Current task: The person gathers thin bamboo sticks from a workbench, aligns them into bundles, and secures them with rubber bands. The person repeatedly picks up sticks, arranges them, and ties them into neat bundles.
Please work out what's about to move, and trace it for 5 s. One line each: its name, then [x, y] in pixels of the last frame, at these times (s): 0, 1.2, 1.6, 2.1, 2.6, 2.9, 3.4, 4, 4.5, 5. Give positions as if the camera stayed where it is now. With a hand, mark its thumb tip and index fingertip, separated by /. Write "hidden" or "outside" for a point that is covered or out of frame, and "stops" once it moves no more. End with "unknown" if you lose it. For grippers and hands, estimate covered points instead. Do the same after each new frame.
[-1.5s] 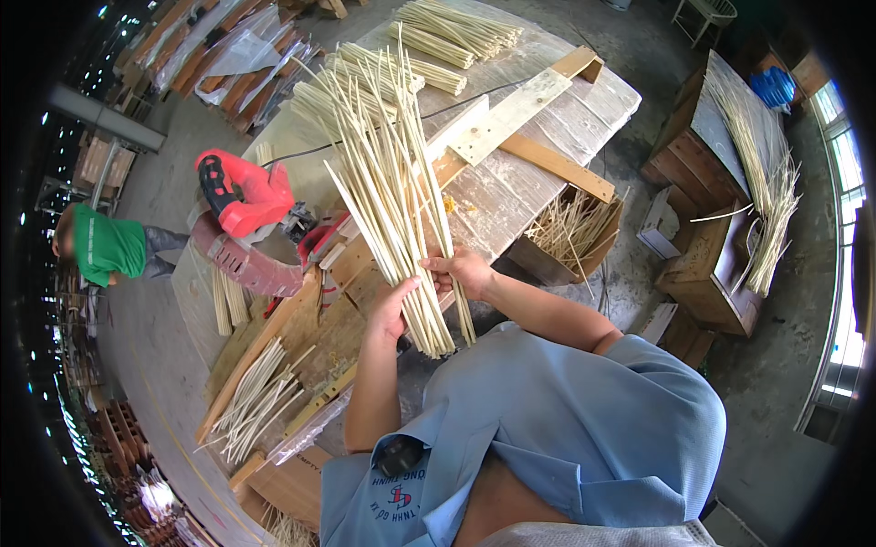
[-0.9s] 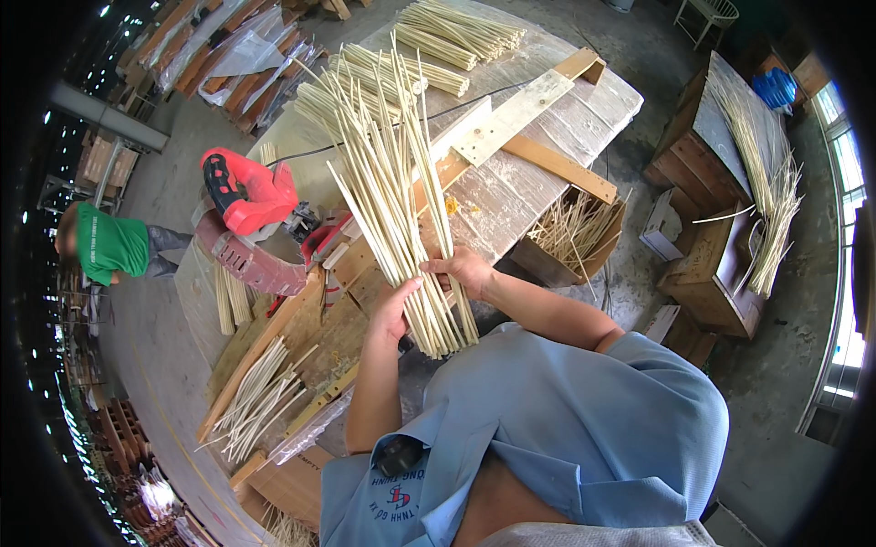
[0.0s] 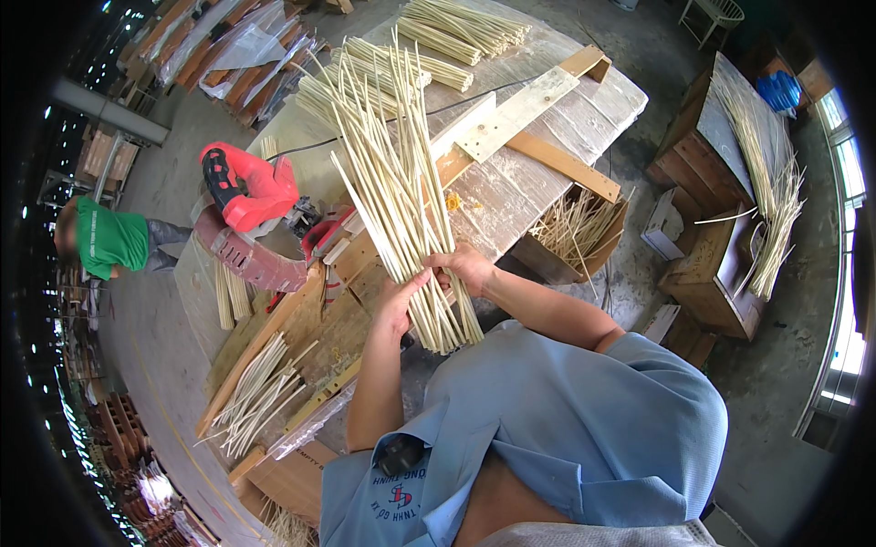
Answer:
left hand: [428, 274]/[429, 265] [425, 277]/[421, 265] [425, 277]/[423, 265] [422, 276]/[421, 266] [418, 278]/[414, 265] [418, 278]/[416, 267] [413, 274]/[416, 269] [410, 279]/[409, 270] stops
right hand: [423, 259]/[423, 260] [416, 262]/[420, 260] [420, 259]/[423, 264] [421, 258]/[421, 261] [415, 260]/[412, 261] [419, 259]/[415, 258] [421, 262]/[420, 264] [415, 267]/[411, 266] [412, 264]/[411, 268] [409, 268]/[403, 268]

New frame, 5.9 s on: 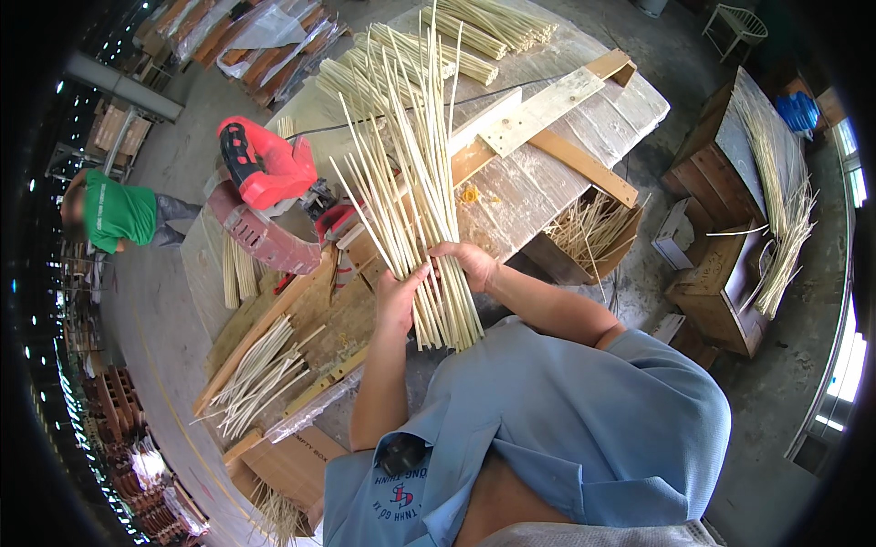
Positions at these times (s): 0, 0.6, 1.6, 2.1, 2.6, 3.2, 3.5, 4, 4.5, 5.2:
left hand: [426, 266]/[422, 257] [419, 262]/[421, 266] [416, 265]/[414, 259] [409, 264]/[415, 265] [412, 273]/[410, 270] [406, 271]/[403, 265] [409, 270]/[402, 262] [409, 269]/[402, 260] [401, 267]/[401, 267] [400, 267]/[400, 265]
right hand: [429, 253]/[419, 256] [428, 257]/[423, 262] [416, 256]/[411, 252] [425, 257]/[420, 257] [413, 262]/[409, 264] stops

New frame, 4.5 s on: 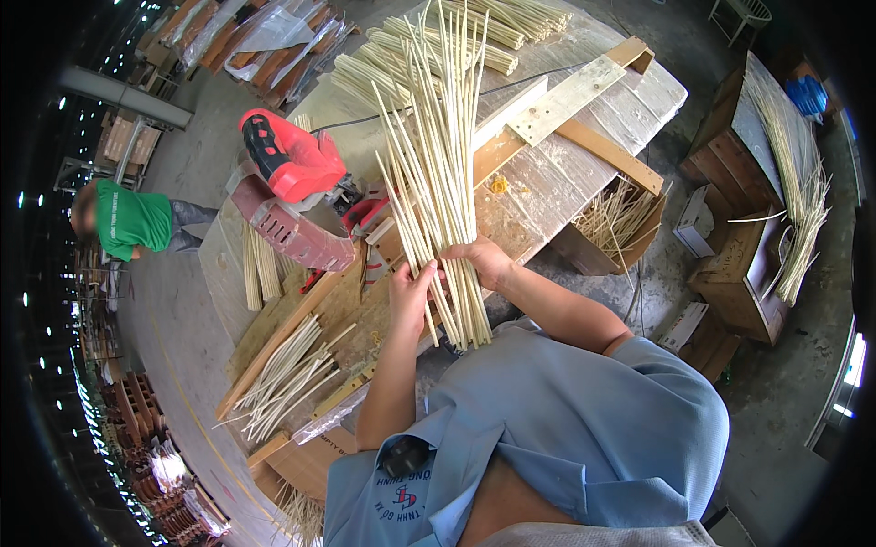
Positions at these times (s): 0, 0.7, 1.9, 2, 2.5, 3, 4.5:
left hand: [433, 262]/[433, 261] [432, 262]/[432, 259] [420, 264]/[430, 267] [419, 261]/[428, 264] [465, 272]/[441, 250] [464, 270]/[458, 252] [474, 273]/[476, 259]
right hand: [444, 254]/[437, 242] [442, 255]/[436, 240] [442, 258]/[436, 242] [441, 256]/[434, 240] [438, 238]/[437, 235] [469, 254]/[471, 261] [482, 260]/[483, 269]

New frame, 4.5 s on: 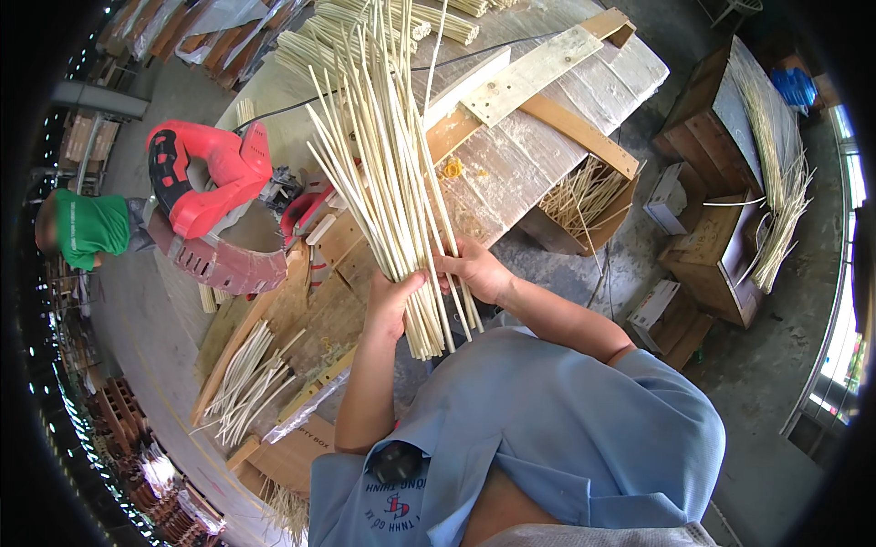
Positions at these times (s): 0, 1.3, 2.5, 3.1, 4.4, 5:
left hand: [424, 274]/[427, 257] [420, 273]/[417, 255] [415, 274]/[412, 256] [413, 273]/[410, 258] stops
right hand: [433, 259]/[435, 267] [423, 262]/[425, 259] [427, 255]/[424, 256] [418, 261]/[421, 259] [421, 251]/[417, 252] [416, 256]/[412, 257]

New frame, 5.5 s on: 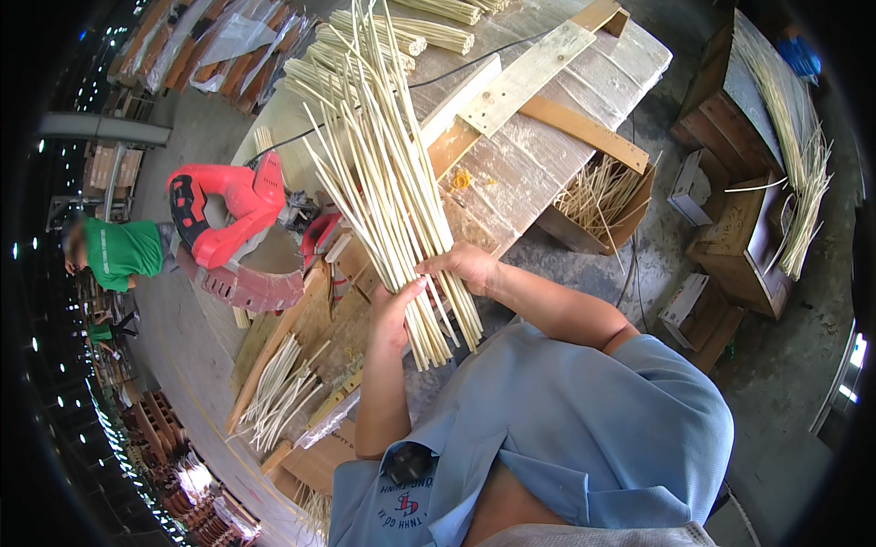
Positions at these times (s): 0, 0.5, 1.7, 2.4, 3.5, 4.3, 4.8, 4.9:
left hand: [421, 283]/[417, 269] [418, 282]/[416, 271] [406, 277]/[417, 273] [407, 280]/[412, 276] [413, 286]/[410, 279] [417, 285]/[404, 274] [403, 284]/[403, 281] [395, 283]/[400, 281]

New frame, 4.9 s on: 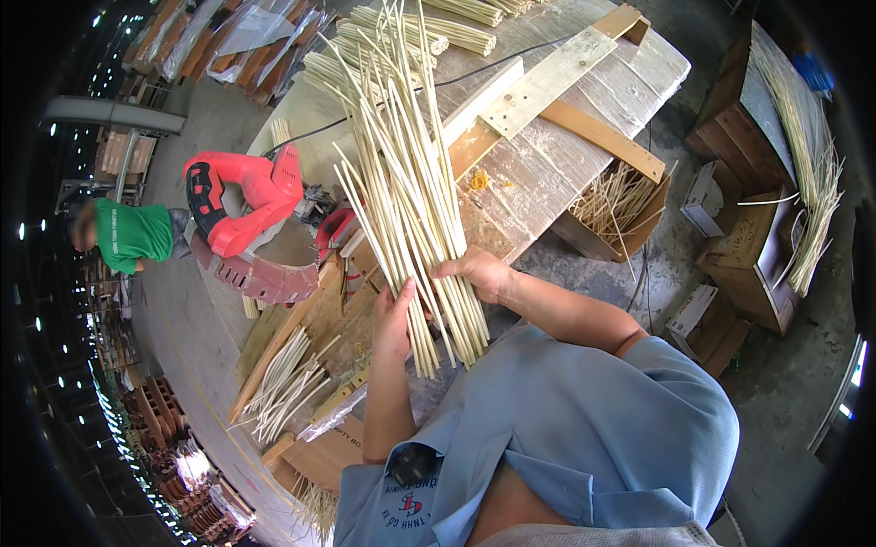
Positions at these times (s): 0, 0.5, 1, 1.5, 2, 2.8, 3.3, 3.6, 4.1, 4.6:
left hand: [409, 280]/[414, 279] [421, 283]/[412, 274] [416, 285]/[412, 282] [417, 285]/[412, 275] [421, 286]/[416, 278] [408, 286]/[412, 283] [425, 289]/[422, 278] [421, 287]/[420, 283] [406, 287]/[413, 284] [414, 285]/[413, 279]

